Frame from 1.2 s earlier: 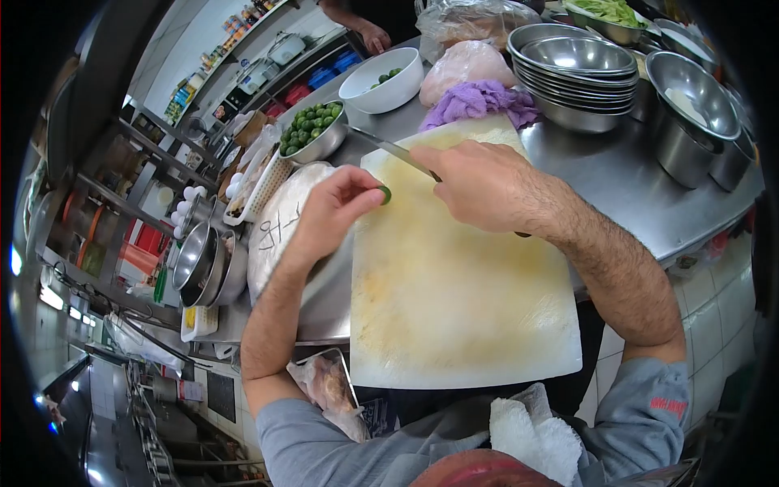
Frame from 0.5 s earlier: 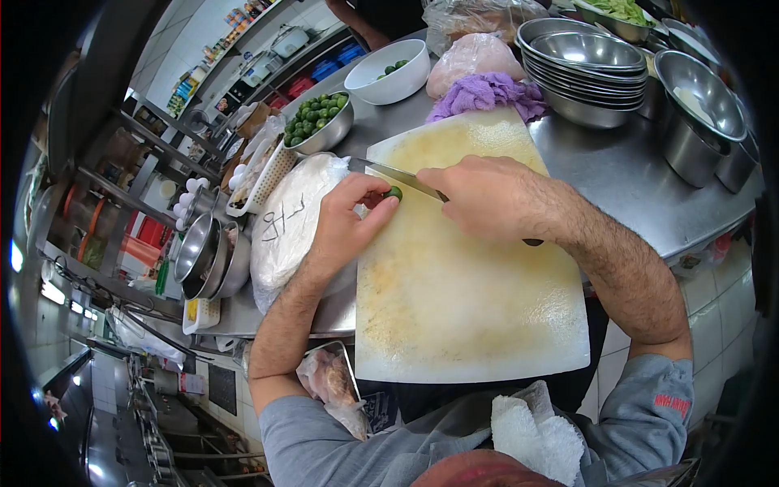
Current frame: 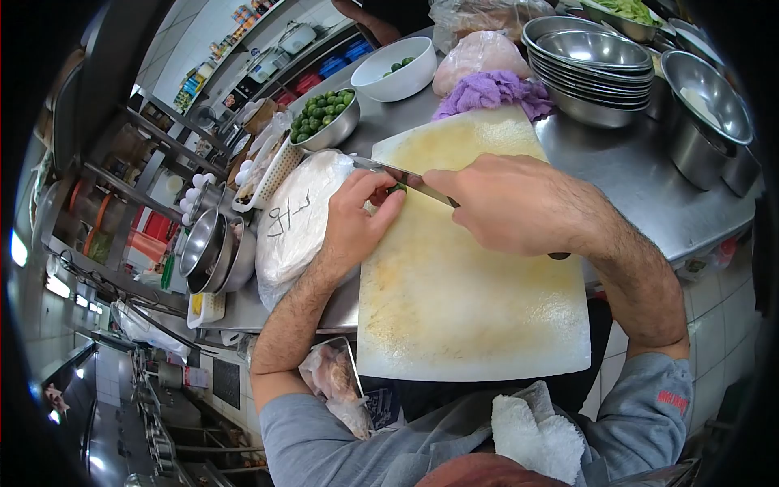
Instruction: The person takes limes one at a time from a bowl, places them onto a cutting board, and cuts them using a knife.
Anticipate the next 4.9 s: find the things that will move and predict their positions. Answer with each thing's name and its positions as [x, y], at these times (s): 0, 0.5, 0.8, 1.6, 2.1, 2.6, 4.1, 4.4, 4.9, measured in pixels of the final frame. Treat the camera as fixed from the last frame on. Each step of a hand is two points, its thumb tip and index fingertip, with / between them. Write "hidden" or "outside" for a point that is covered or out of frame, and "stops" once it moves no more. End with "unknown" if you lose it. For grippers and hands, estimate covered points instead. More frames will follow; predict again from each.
black-handled kitchen knife: [450, 202] [442, 203] [423, 198] [409, 193] [464, 121] [457, 136] [445, 201] [447, 212] [436, 213]
small green lime: [397, 189] [396, 189] [395, 188] [392, 190] [380, 120] hidden hidden hidden hidden
left hand: [397, 193]/[393, 181] [397, 193]/[390, 182] [396, 193]/[390, 182] [397, 193]/[393, 180] [385, 125]/[377, 111] [313, 103]/[317, 91] [388, 204]/[383, 191] stops
right hand: [473, 216]/[448, 189] [469, 217]/[453, 198] [451, 217]/[423, 182] [432, 207]/[407, 184] [481, 138]/[464, 115] [482, 150]/[474, 135] [462, 214]/[437, 189] [465, 224]/[441, 191] [464, 228]/[444, 201]

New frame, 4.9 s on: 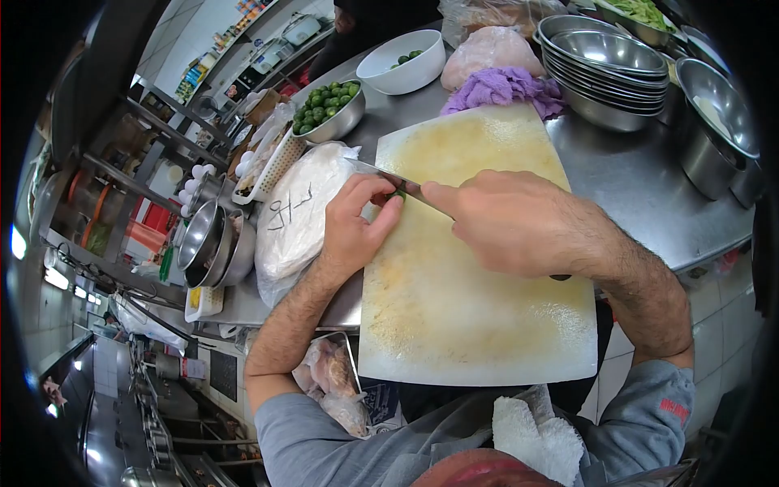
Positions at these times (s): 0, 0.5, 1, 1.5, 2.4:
black-handled kitchen knife: [446, 212] [423, 204] [411, 199] [437, 180] [471, 159]
left hand: [396, 199]/[390, 187] [397, 200]/[393, 187] [397, 200]/[392, 186] [399, 202]/[391, 184] [330, 91]/[339, 78]
right hand: [475, 228]/[454, 200] [448, 221]/[426, 194] [430, 215]/[411, 191] [451, 190]/[423, 165] [488, 171]/[457, 140]

